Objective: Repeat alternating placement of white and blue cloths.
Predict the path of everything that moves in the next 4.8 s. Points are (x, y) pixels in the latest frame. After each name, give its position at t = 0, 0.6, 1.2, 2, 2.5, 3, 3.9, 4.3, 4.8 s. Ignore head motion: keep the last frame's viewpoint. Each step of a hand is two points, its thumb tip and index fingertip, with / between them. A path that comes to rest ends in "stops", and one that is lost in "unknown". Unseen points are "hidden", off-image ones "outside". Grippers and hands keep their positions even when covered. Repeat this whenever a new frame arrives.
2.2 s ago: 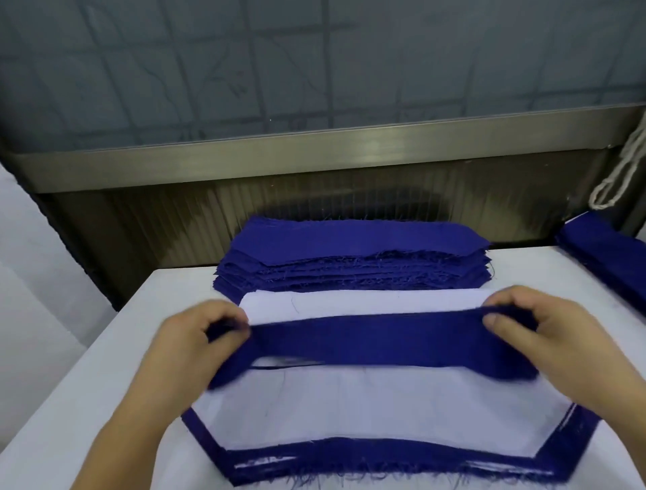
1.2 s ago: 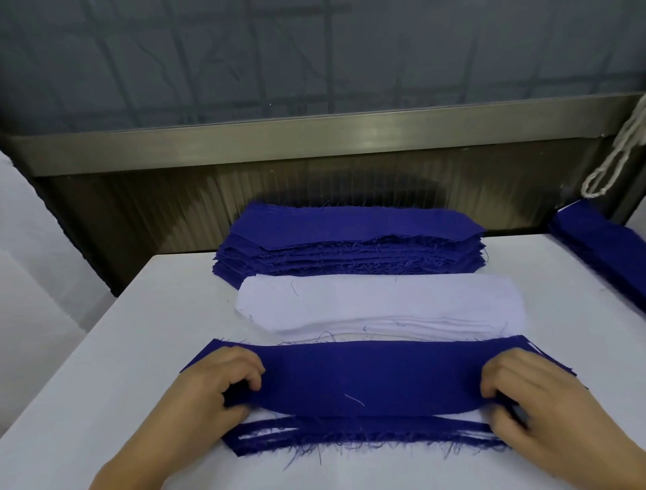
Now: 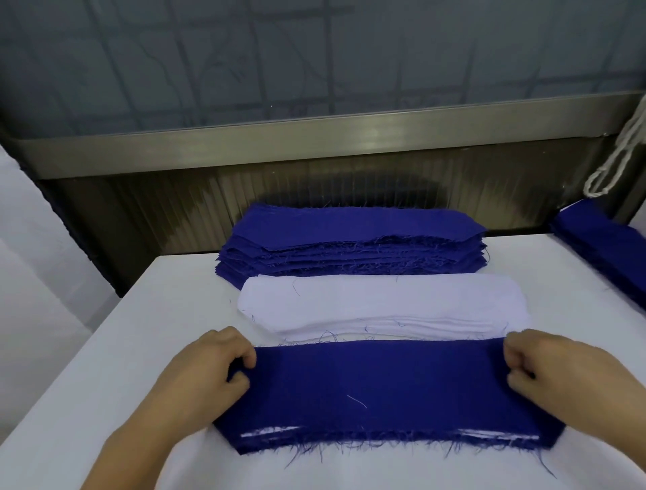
white cloth piece: (384, 298) (384, 298) (380, 297) (378, 296) (384, 306) (377, 360) (379, 374) (387, 376) (380, 378)
left hand: (242, 371)/(253, 371) (310, 322)/(311, 295) (303, 326)/(305, 318) (299, 313)/(309, 309) (269, 293)/(288, 296) (265, 335)/(277, 339) (222, 389)/(247, 396) (271, 366)/(268, 371) (309, 328)/(309, 297)
right hand: (512, 370)/(524, 374) (456, 317)/(446, 305) (456, 313)/(454, 311) (458, 303)/(445, 303) (492, 280)/(480, 284) (478, 332)/(473, 337) (554, 409)/(514, 382) (559, 378)/(534, 380) (453, 326)/(447, 314)

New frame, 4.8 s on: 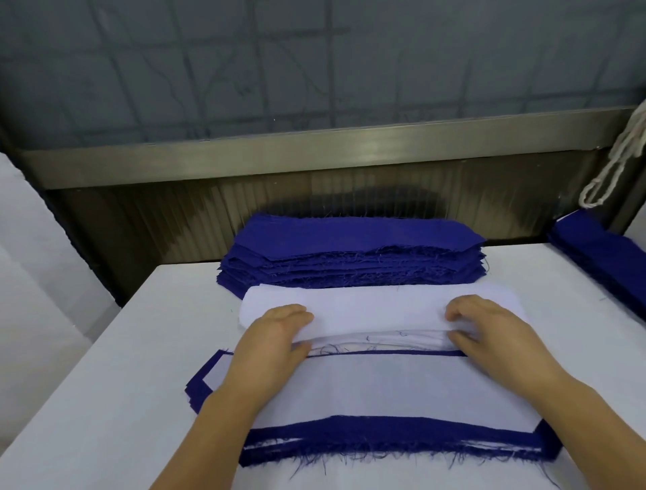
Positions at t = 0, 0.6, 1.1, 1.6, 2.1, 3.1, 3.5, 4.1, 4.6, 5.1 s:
white cloth piece: (382, 309) (381, 310) (379, 311) (379, 308) (380, 384) (381, 361) (382, 387) (385, 386) (384, 386) (379, 387)
left hand: (311, 338)/(311, 307) (303, 330)/(303, 333) (288, 330)/(302, 325) (264, 302)/(267, 294) (277, 364)/(278, 371) (268, 397)/(274, 398) (263, 410)/(261, 412) (261, 405)/(257, 410) (265, 411)/(257, 415) (277, 412)/(285, 394)
right hand: (454, 336)/(449, 323) (456, 325)/(451, 322) (462, 321)/(452, 320) (490, 297)/(483, 293) (469, 349)/(472, 360) (521, 377)/(499, 352) (547, 436)/(496, 385) (587, 419)/(521, 373) (579, 404)/(537, 381) (466, 396)/(467, 396)

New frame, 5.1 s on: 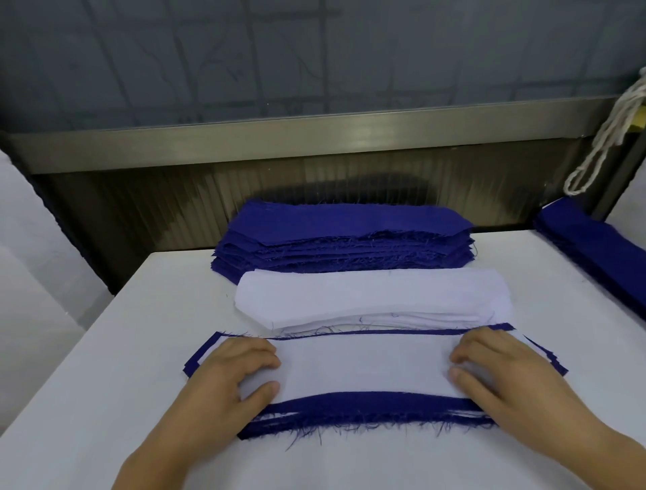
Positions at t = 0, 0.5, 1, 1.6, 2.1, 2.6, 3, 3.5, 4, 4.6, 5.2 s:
blue cloth piece: (348, 219) (348, 219) (348, 219) (352, 219) (353, 217) (381, 313) (379, 365) (378, 358) (380, 313) (375, 354) (375, 357)
left hand: (274, 389)/(282, 372) (281, 342)/(283, 345) (302, 244)/(300, 218) (300, 241)/(302, 237) (291, 240)/(297, 237) (277, 305)/(291, 304) (278, 346)/(285, 350) (271, 341)/(285, 335) (256, 354)/(271, 345) (250, 394)/(268, 386) (265, 398)/(281, 381)
right hand: (454, 370)/(454, 370) (456, 313)/(461, 323) (428, 242)/(420, 222) (429, 233)/(425, 229) (442, 235)/(432, 231) (467, 265)/(454, 267) (465, 340)/(466, 342) (471, 328)/(471, 337) (498, 334)/(481, 326) (516, 389)/(487, 363) (497, 373)/(490, 366)

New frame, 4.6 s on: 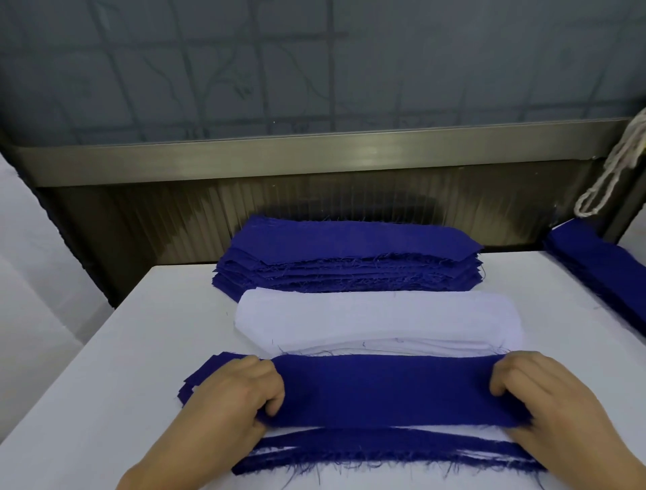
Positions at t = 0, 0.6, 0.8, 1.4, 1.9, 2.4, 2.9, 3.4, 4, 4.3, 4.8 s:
blue cloth piece: (380, 391) (379, 396) (380, 396) (383, 401) (391, 405) stops
white cloth piece: (378, 316) (378, 316) (378, 316) (378, 316) (378, 316) (378, 316) (378, 316) (378, 315) (379, 324) (377, 365) (377, 376)
left hand: (246, 425)/(265, 417) (261, 430)/(279, 412) (262, 424)/(276, 417) (270, 432)/(266, 423) (309, 399)/(318, 376) (253, 401)/(262, 408) (312, 340)/(308, 297) (298, 336)/(304, 322) (279, 314)/(286, 307) (274, 320)/(283, 325) (280, 347)/(282, 356)
right hand: (529, 427)/(498, 398) (509, 411)/(501, 402) (506, 414)/(501, 408) (492, 420)/(501, 421) (452, 390)/(446, 388) (494, 389)/(501, 398) (451, 337)/(439, 308) (457, 332)/(448, 331) (471, 316)/(467, 316) (468, 340)/(463, 346) (457, 345)/(460, 357)

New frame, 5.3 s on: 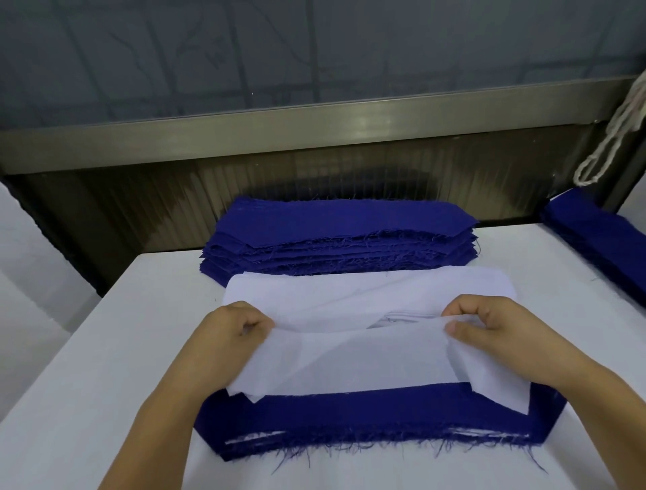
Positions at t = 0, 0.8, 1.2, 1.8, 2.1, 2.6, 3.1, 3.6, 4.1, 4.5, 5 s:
white cloth piece: (371, 360) (390, 358) (384, 342) (387, 325) (384, 319) (387, 334) (394, 326) (395, 319) (372, 343) (356, 359) (360, 310)
white cloth piece: (368, 295) (344, 284) (351, 281) (317, 353) (314, 353) hidden hidden hidden hidden (363, 313) (369, 274)
left hand: (266, 322)/(276, 334) (275, 303)/(259, 279) (264, 314)/(263, 319) (242, 294)/(255, 310) (264, 305)/(267, 309) (271, 318)/(273, 321) (348, 303)/(375, 257) (355, 310)/(357, 301) (272, 329)/(269, 326) (282, 349)/(286, 338) (282, 285)/(287, 283)
right hand: (445, 325)/(442, 335) (481, 342)/(480, 351) (481, 329)/(481, 337) (476, 304)/(475, 309) (474, 303)/(473, 309) (468, 339)/(451, 343) (429, 333)/(417, 339) (466, 307)/(456, 310) (474, 317)/(462, 320) (432, 315)/(419, 287) (440, 268)/(436, 271)

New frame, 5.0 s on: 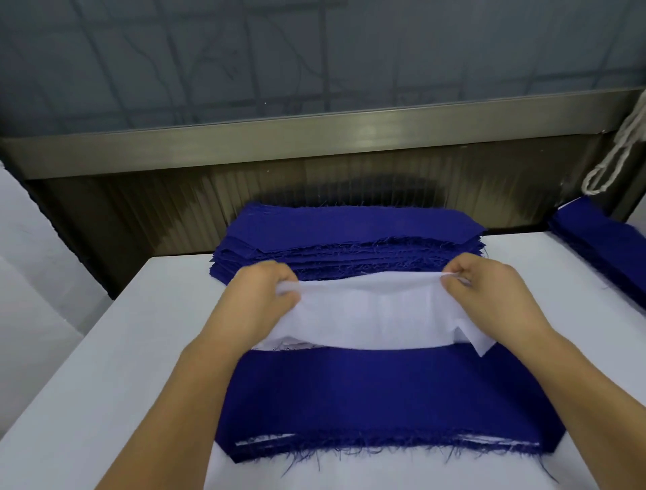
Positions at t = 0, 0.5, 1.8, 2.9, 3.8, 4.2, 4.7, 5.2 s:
white cloth piece: (368, 315) (370, 313) (377, 379) stops
white cloth piece: (378, 280) (380, 274) (369, 293) (369, 291) (370, 303) (373, 304) (377, 308) (378, 316)
left hand: (292, 290)/(297, 287) (286, 289)/(289, 288) (240, 407)/(252, 412) (324, 316)/(321, 284) (310, 319)/(313, 322) (318, 322)/(311, 305) (311, 317)/(318, 321) (289, 300)/(285, 306)
right hand: (449, 275)/(445, 278) (452, 298)/(447, 282) (526, 396)/(511, 394) (444, 291)/(430, 278) (446, 308)/(436, 293) (454, 295)/(448, 304) (454, 293)/(440, 313) (482, 285)/(469, 295)

